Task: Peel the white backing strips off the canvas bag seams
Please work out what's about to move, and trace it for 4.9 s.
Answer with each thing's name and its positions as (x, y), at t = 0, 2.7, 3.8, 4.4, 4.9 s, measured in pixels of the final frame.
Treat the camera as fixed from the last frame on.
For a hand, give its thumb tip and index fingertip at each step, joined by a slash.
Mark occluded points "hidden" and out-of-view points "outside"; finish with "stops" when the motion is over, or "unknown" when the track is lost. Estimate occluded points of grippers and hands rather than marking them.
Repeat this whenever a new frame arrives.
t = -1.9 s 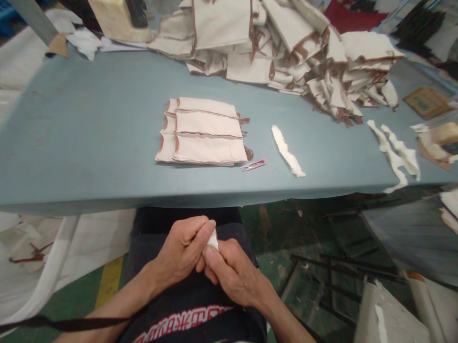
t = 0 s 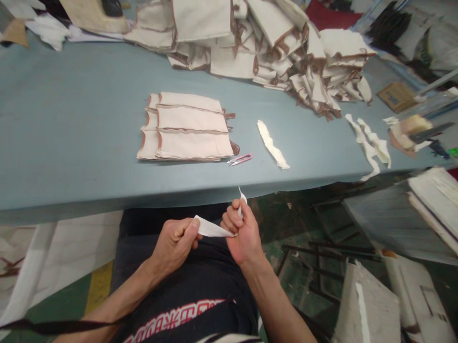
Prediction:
white fabric strip: (217, 230) (365, 308) stops
frayed layered white fabric strip: (272, 146) (272, 146) (261, 191) (257, 194) (249, 196)
right hand: (237, 193)/(235, 209) (333, 219)/(329, 220) (258, 203)/(258, 207) (272, 199)/(248, 192) (255, 190)/(239, 191)

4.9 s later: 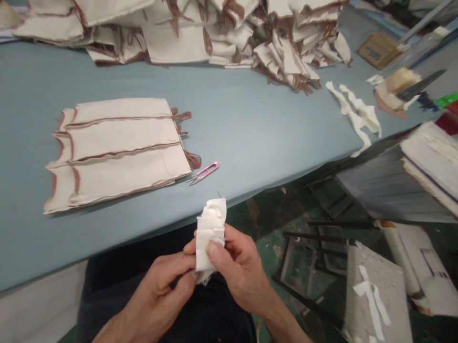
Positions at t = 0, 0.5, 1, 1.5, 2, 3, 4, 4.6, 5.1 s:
frayed layered white fabric strip: (210, 238) (185, 269) (156, 245) (143, 262) (99, 305) (141, 269) (138, 287) (151, 280) (157, 273)
thin white backing strip: hidden hidden hidden hidden hidden hidden (175, 252) (223, 175) (238, 127)
left hand: (198, 268)/(211, 284) (176, 259)/(190, 244) (120, 237)/(138, 219) (99, 251)/(107, 235) (55, 281)/(15, 293) (87, 296)/(119, 289) (112, 292)/(133, 308) (121, 313)/(141, 328) unknown
right hand: (205, 247)/(189, 243) (207, 251)/(178, 239) (156, 331)/(152, 310) outside/(131, 341) outside (134, 310)/(126, 327) (199, 240)/(196, 248) (246, 143)/(245, 147) (250, 137)/(255, 132)

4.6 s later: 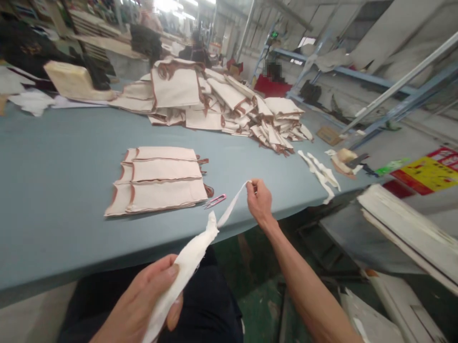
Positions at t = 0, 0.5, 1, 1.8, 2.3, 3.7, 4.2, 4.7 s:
frayed layered white fabric strip: (182, 270) (188, 263) (192, 258) (178, 252) (173, 255) hidden (149, 269) (122, 293)
thin white backing strip: (233, 203) (242, 172) stops
right hand: (251, 183)/(249, 186) (251, 180)/(254, 177) (264, 184)/(267, 181) (209, 264)/(206, 259) (185, 262)/(181, 273) (264, 193)/(268, 189) (230, 234)/(228, 232) (135, 332)/(143, 316)

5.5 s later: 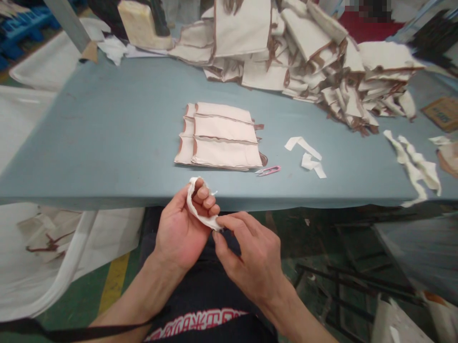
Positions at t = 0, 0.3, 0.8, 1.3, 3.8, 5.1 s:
frayed layered white fabric strip: (196, 210) (204, 213) (219, 220) (222, 211) (227, 239) (244, 227)
left hand: (190, 189)/(199, 183) (203, 190)/(211, 186) (209, 202)/(219, 200) (184, 224)/(182, 258) (63, 151)/(80, 165) (234, 230)/(245, 226)
right hand: (221, 228)/(216, 226) (218, 229)/(214, 232) (229, 229)/(230, 244) (252, 210)/(249, 229) (242, 236)/(242, 260) (266, 216)/(234, 234)

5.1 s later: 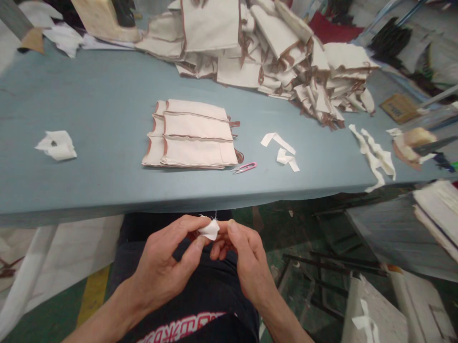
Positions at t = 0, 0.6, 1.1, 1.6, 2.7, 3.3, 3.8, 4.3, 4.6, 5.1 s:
frayed layered white fabric strip: (210, 230) (209, 231) (211, 236) (208, 235) (204, 237) (173, 210) (163, 193) (149, 180) (148, 183) (137, 180)
thin white backing strip: hidden hidden hidden hidden hidden (218, 240) (257, 200) (261, 175) (265, 170) (271, 171)
left hand: (199, 234)/(211, 229) (205, 238)/(215, 227) (214, 246)/(225, 238) (208, 233)/(213, 259) (198, 230)/(206, 243) (152, 197)/(159, 206) (125, 188)/(128, 177) (137, 164)/(138, 153) (137, 166)/(135, 160) (120, 146)/(113, 147)
right hand: (229, 217)/(201, 238) (212, 235)/(198, 238) (214, 230)/(211, 247) (217, 230)/(209, 252) (208, 245)/(207, 256) (233, 248)/(232, 262) (291, 198)/(292, 201) (281, 151)/(276, 155) (273, 167)/(275, 171) (276, 178)/(294, 166)

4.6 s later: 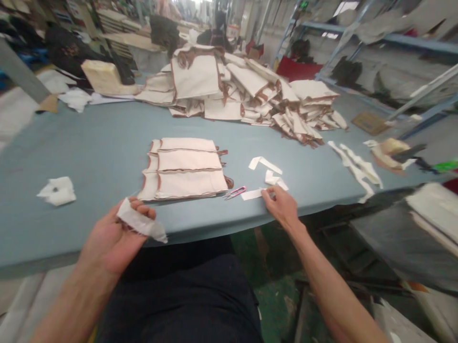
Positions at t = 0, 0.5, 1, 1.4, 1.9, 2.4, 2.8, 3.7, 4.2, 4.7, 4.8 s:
frayed layered white fabric strip: (142, 222) (131, 220) (130, 213) (136, 220) (135, 264) (173, 270) (173, 278) (187, 299) (190, 288) (186, 282) (187, 284)
left hand: (132, 206)/(130, 203) (117, 191)/(111, 194) (114, 194)/(109, 189) (114, 199)/(105, 196) (101, 277)/(94, 273) (142, 271)/(153, 273) (173, 292)/(171, 294) (171, 291)/(168, 314) (181, 290)/(189, 301) (175, 286)/(185, 291) (173, 285)/(185, 289)
right hand: (263, 190)/(266, 194) (268, 200)/(283, 188) (307, 194)/(322, 188) (179, 259)/(134, 274) (159, 235)/(138, 245) (166, 266)/(157, 284) (175, 292)/(186, 316) (186, 298)/(204, 323) (183, 301)/(183, 276) (178, 277)/(184, 278) (177, 277)/(185, 279)

